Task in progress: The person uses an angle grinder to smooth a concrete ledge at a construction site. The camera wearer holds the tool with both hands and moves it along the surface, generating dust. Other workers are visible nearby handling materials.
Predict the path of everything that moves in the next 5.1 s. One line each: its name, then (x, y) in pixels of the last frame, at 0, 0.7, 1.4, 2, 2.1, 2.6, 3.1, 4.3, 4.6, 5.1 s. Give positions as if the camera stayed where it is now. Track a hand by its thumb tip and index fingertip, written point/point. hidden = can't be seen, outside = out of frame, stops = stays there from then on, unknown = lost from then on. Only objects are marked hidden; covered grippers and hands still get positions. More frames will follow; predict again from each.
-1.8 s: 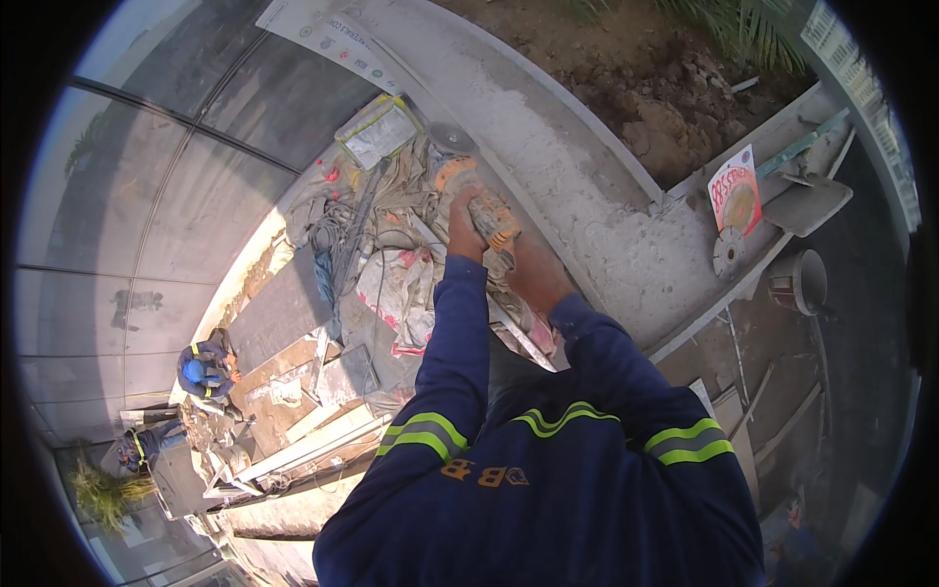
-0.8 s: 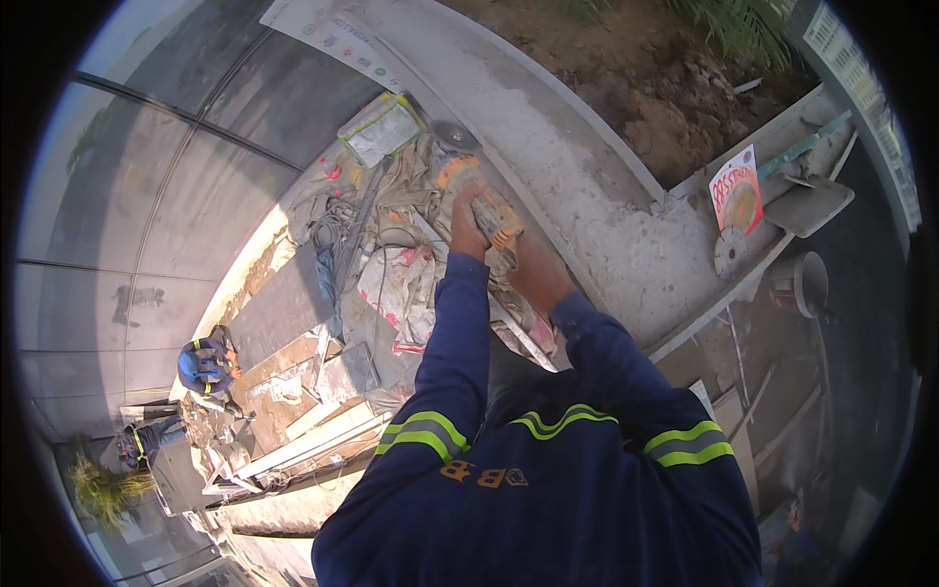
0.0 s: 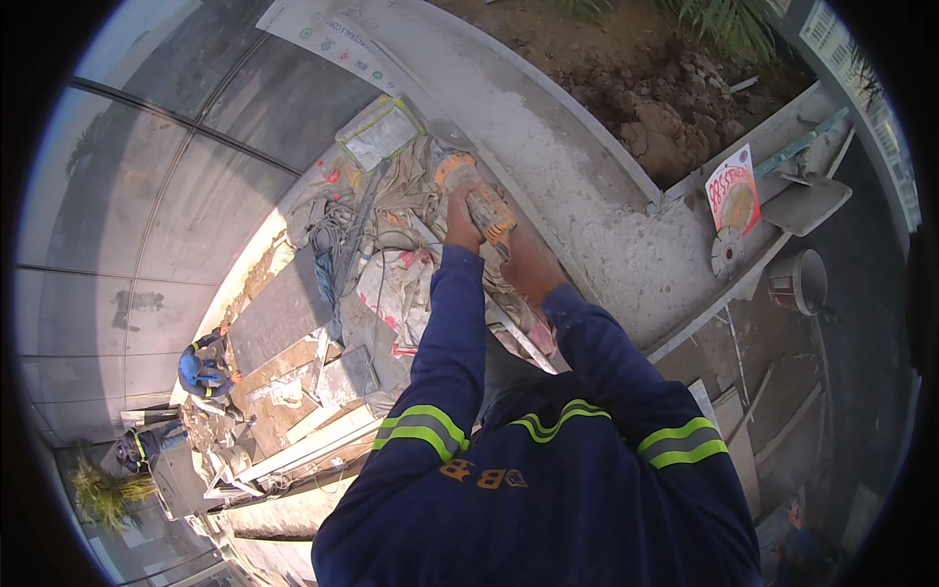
right hand: (511, 262)/(519, 243) (515, 267)/(523, 249) (514, 267)/(522, 250) (515, 267)/(523, 251) (513, 264)/(521, 247) (516, 272)/(524, 254) (518, 272)/(524, 255) (519, 272)/(527, 253) (514, 267)/(523, 246) (519, 279)/(528, 258)

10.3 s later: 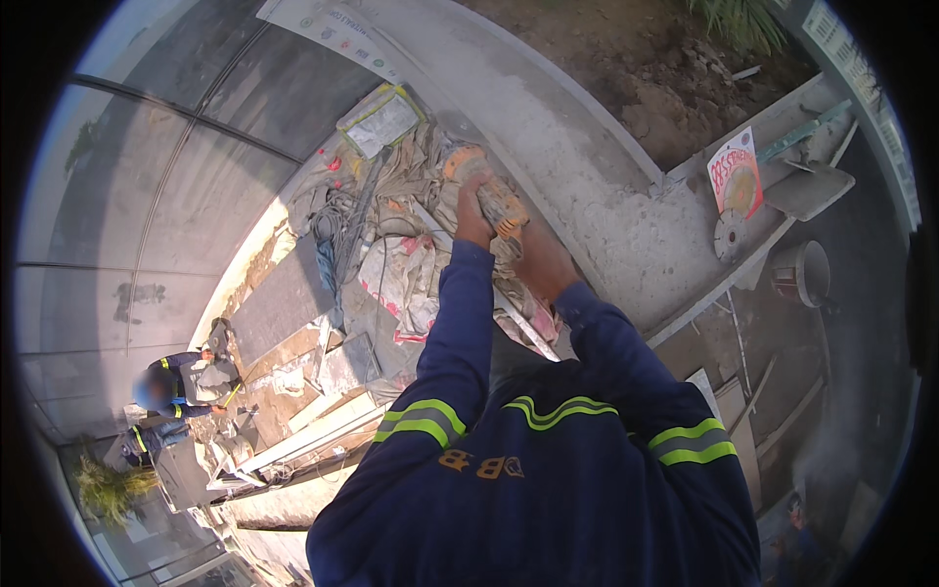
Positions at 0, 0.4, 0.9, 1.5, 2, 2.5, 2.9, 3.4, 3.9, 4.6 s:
left hand: (485, 172)/(491, 169) (489, 185)/(496, 180) (487, 176)/(494, 173) (489, 184)/(495, 181) (489, 179)/(494, 176) (489, 177)/(493, 174) (491, 190)/(500, 187) (489, 179)/(496, 176) stops
right hand: (521, 257)/(530, 237) (529, 268)/(537, 250) (524, 260)/(532, 242) (527, 272)/(537, 251) stops

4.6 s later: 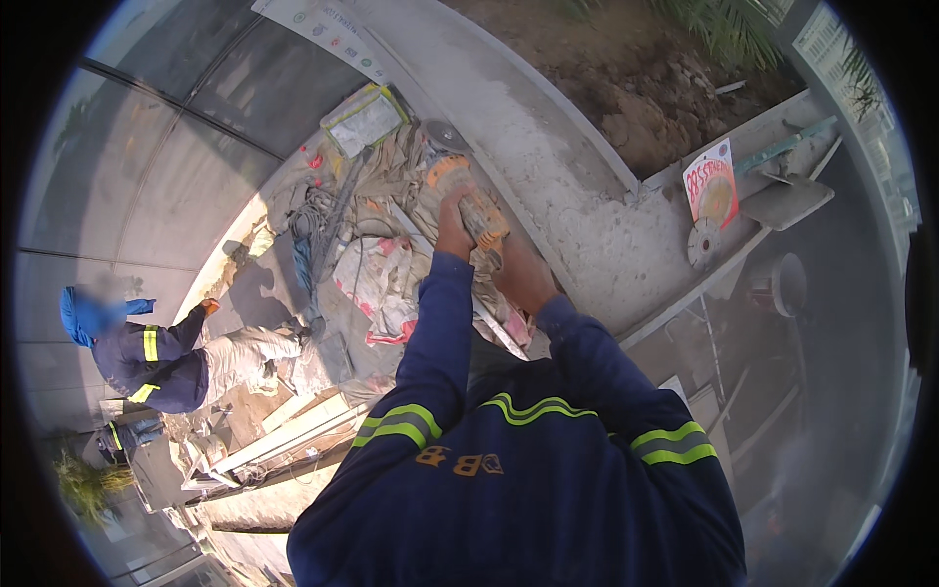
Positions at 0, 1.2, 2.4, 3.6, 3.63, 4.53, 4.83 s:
right hand: (499, 272)/(509, 252) (504, 280)/(514, 263) (503, 275)/(512, 260) (501, 275)/(511, 259) (502, 278)/(512, 262) (511, 287)/(520, 268) (505, 276)/(513, 259)

